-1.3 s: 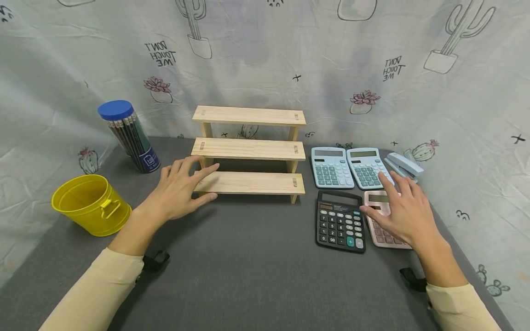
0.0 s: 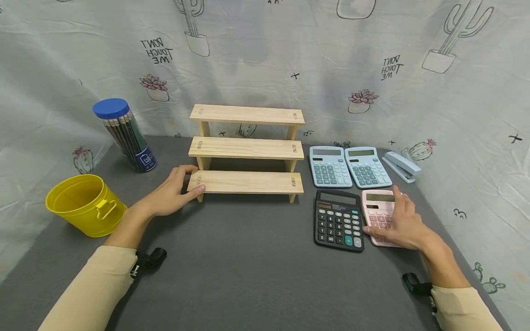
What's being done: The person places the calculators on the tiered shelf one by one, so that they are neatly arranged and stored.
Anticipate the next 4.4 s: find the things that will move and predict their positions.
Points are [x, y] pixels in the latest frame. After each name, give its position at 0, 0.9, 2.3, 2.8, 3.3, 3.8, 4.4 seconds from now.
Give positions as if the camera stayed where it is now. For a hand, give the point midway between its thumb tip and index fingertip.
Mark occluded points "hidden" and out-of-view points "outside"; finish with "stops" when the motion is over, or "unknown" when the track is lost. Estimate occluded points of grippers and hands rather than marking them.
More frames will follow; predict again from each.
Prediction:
pink calculator: [384, 218] [388, 214] [349, 165] [315, 148] [295, 136] [271, 125] [241, 115]
right hand: [381, 209] [388, 208] [347, 163] [314, 146] [292, 134] [268, 123] [236, 112]

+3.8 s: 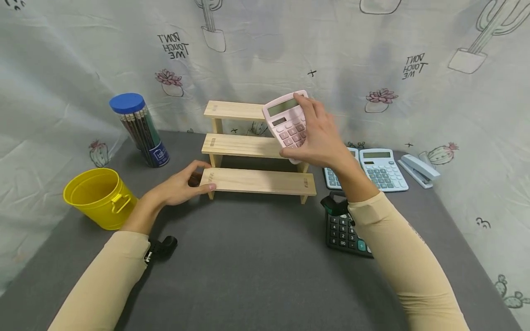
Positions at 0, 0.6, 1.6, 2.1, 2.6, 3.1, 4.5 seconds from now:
pink calculator: [290, 125] [259, 114] [245, 107] [244, 105] stops
right hand: [284, 122] [252, 110] [233, 108] stops

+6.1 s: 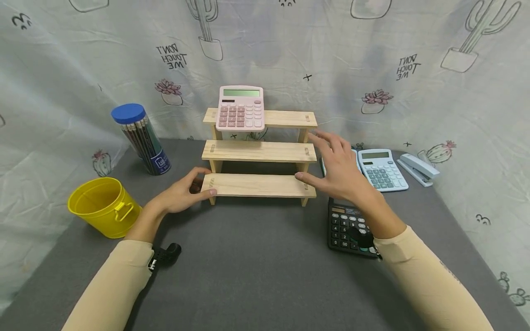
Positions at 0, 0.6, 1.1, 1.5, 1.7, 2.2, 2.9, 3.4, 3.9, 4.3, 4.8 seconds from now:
black calculator: [353, 226] [353, 226] [353, 226] [353, 226] [353, 226] [355, 221] [356, 222] [357, 219] [359, 201] [354, 181] [340, 160]
right hand: [301, 155] [329, 182] [338, 195] [341, 201] [340, 203] [341, 206] [346, 222] [352, 218] [357, 205] [351, 187] [335, 166]

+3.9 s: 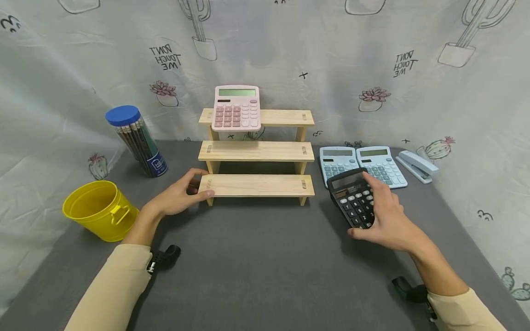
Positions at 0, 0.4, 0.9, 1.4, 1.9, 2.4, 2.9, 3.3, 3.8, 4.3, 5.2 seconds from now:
black calculator: [356, 200] [350, 181] [335, 160] [324, 141] [311, 130] [298, 120] [288, 111] [284, 107] stops
right hand: [355, 204] [349, 186] [332, 165] [323, 146] [306, 134] [293, 124] [282, 113] [277, 107] stops

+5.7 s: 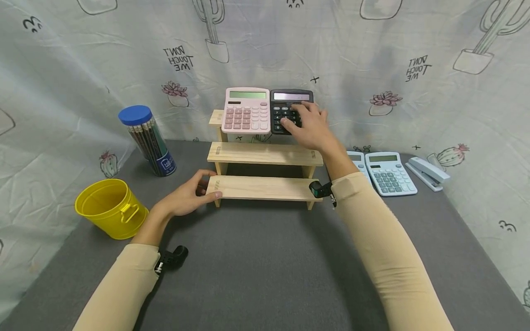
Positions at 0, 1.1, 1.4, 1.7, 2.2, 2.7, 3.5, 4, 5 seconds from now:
right hand: [285, 111] [323, 120] [339, 129] [355, 136] [352, 137] [324, 134] [350, 143] [366, 151] [377, 169]

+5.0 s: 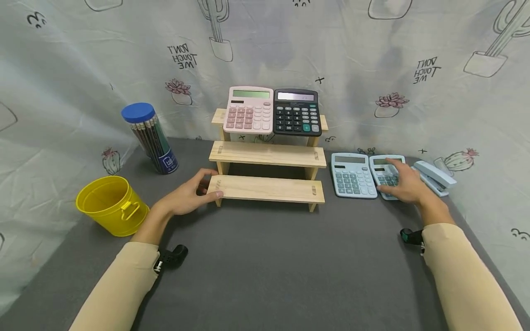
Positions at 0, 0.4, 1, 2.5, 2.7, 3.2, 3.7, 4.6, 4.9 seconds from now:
light blue calculator: [391, 177] [391, 178] [400, 178] [363, 174] [354, 175] [326, 178] [301, 177] [264, 164] [255, 159]
right hand: [382, 172] [385, 175] [397, 173] [358, 174] [349, 175] [322, 184] [296, 188] [259, 173] [252, 166]

